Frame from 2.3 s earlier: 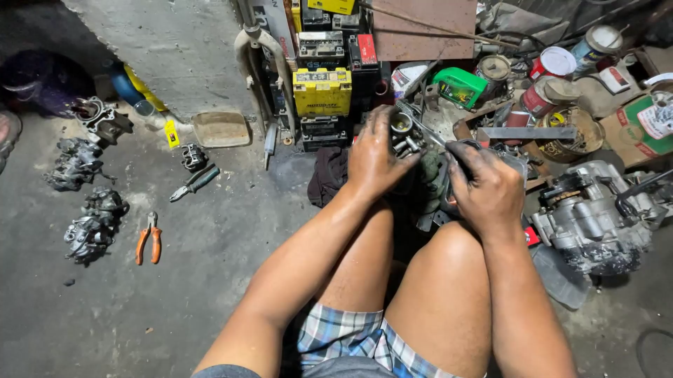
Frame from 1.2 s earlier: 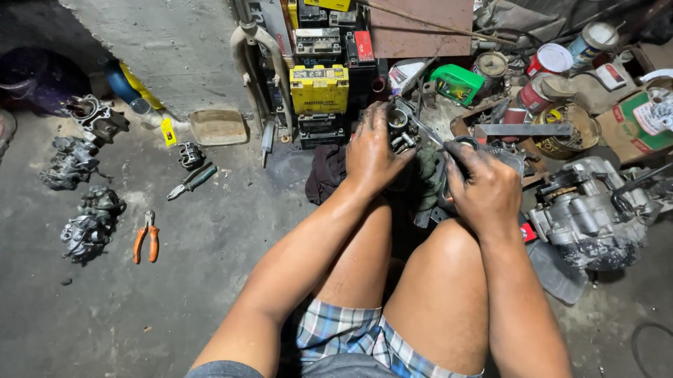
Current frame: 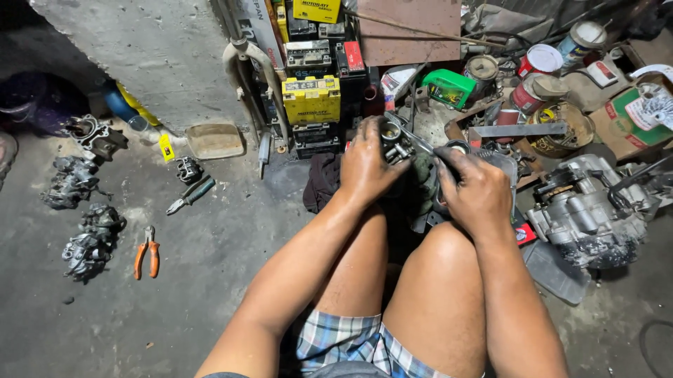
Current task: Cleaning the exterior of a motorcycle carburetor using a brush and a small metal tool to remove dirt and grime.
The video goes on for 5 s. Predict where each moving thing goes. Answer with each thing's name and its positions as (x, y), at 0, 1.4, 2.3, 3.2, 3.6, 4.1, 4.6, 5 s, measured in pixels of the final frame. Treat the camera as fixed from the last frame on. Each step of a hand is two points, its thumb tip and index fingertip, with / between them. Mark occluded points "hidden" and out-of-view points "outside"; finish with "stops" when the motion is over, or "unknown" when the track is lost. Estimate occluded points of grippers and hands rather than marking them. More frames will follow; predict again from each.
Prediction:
green-handled wire brush: (431, 150) (440, 149) (441, 137) (460, 135) (453, 138) stops
left hand: (407, 161)/(383, 119) (405, 157)/(381, 113) (408, 165)/(386, 117) (377, 131)/(376, 115) (362, 121)/(373, 121) (358, 118)/(371, 122) (360, 120)/(372, 123) (356, 119)/(368, 119)
right hand: (442, 167)/(440, 153) (450, 169)/(449, 150) (453, 152)/(452, 141) (467, 144)/(472, 140) (463, 148)/(468, 147) stops

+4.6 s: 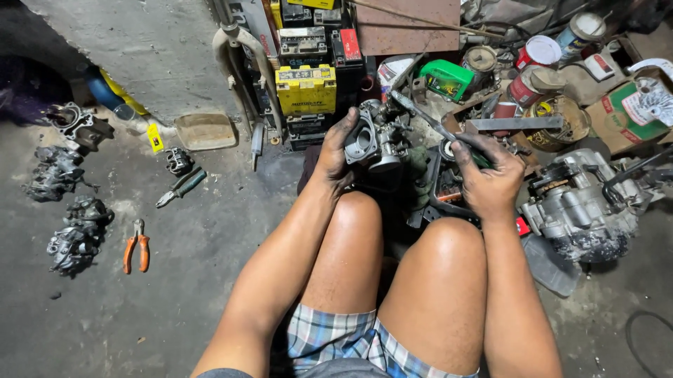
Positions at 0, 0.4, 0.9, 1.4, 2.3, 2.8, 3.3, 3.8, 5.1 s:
green-handled wire brush: (444, 131) (445, 131) (425, 181) (438, 131) (435, 136) stops
left hand: (352, 112)/(364, 116) (347, 111)/(360, 111) (341, 99)/(357, 103) (340, 104)/(357, 104) (342, 111)/(361, 111) (342, 109)/(363, 109) (347, 113)/(364, 102) stops
right hand: (455, 144)/(458, 142) (456, 144)/(458, 142) (428, 187)/(429, 180) (450, 144)/(452, 139) (445, 150)/(444, 142) (452, 150)/(451, 145) (449, 148)/(449, 142) (449, 149)/(449, 144) (452, 150)/(454, 144)

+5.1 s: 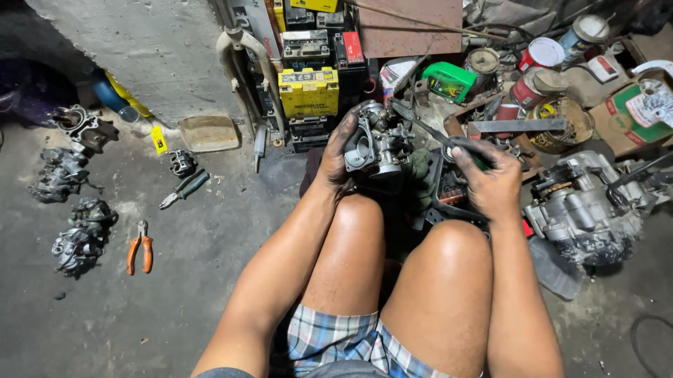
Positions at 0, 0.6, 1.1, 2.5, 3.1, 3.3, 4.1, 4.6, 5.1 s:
green-handled wire brush: (444, 139) (442, 138) (439, 140) (442, 147) (453, 149) (442, 154) (447, 151) (460, 148) (473, 144)
right hand: (456, 152)/(458, 146) (457, 153)/(458, 148) (454, 156)/(457, 150) (455, 160)/(460, 153) (469, 158)/(472, 156) (458, 165)/(462, 160) (465, 164)/(468, 154) (477, 164)/(484, 151) (487, 160)/(495, 153)

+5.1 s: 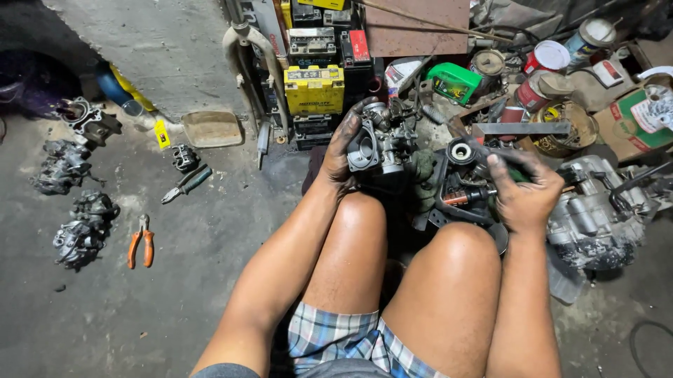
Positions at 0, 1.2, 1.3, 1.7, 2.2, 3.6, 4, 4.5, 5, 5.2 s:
metal carburetor: (381, 139) (372, 144) (370, 142) (371, 146) (366, 140) (364, 140) (367, 140) (370, 123) (375, 131) (380, 134)
green-handled wire brush: (478, 146) (454, 159) (464, 156) (450, 157) (444, 158) (453, 160) (450, 160) (428, 180) (476, 158) (450, 161)
left hand: (359, 119)/(374, 99) (339, 105)/(371, 106) (339, 105)/(371, 106) (339, 106)/(372, 107) (336, 107)/(370, 106) (335, 112)/(371, 110) (334, 113)/(371, 110) (339, 105)/(365, 107) (347, 111)/(371, 118) (352, 112)/(375, 120)
right hand: (492, 163)/(501, 155) (470, 168)/(472, 166) (480, 165)/(481, 163) (467, 167)/(464, 165) (460, 170)/(458, 166) (471, 175)/(473, 163) (465, 173)/(467, 163) (442, 184)/(441, 177) (490, 168)/(498, 157) (464, 171)/(470, 157)

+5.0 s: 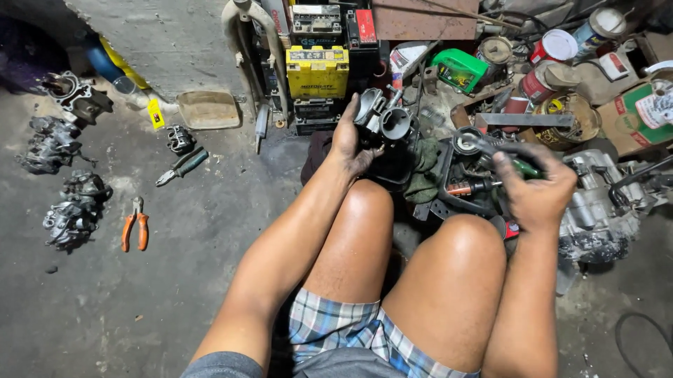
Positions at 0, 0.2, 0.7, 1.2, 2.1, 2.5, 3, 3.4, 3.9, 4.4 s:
metal carburetor: (382, 118) (386, 121) (385, 120) (379, 117) (388, 125) (382, 120) (390, 128) (377, 113) (395, 122) (393, 122)
green-handled wire brush: (486, 149) (459, 152) (462, 151) (475, 154) (431, 153) (454, 150) (428, 154) (458, 138) (443, 148) (436, 151)
left hand: (353, 96)/(378, 104) (359, 97)/(382, 107) (357, 98)/(376, 109) (351, 91)/(367, 109) (362, 98)/(374, 114) (353, 99)/(376, 107) (360, 97)/(372, 115) (351, 95)/(367, 109) (374, 90)/(378, 107) (371, 91)/(376, 108)
right hand: (500, 160)/(508, 149) (473, 163)/(480, 148) (479, 163)/(485, 149) (492, 161)/(499, 158) (446, 166)/(452, 163) (472, 157)/(484, 148) (443, 164)/(451, 161) (481, 151)/(482, 159) (451, 162)/(460, 149) (449, 166)/(447, 146)

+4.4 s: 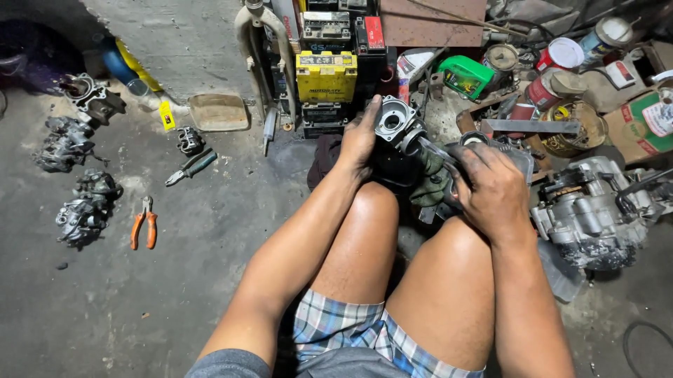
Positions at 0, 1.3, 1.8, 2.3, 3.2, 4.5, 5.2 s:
metal carburetor: (400, 126) (384, 115) (383, 113) (384, 112) (379, 109) (378, 111) (380, 119)
green-handled wire brush: (442, 154) (439, 165) (461, 153) (480, 151) (477, 144) (460, 143) (457, 154)
left hand: (378, 95)/(382, 112) (356, 91)/(375, 105) (356, 95)/(377, 108) (356, 90)/(380, 107) (356, 95)/(377, 103) (353, 99)/(373, 101) (353, 101)/(373, 101)
right hand: (455, 170)/(453, 150) (446, 179)/(448, 161) (472, 162)/(469, 149) (491, 153)/(492, 155) (497, 145)/(490, 156) (479, 144)/(477, 156) (468, 153)/(465, 158)

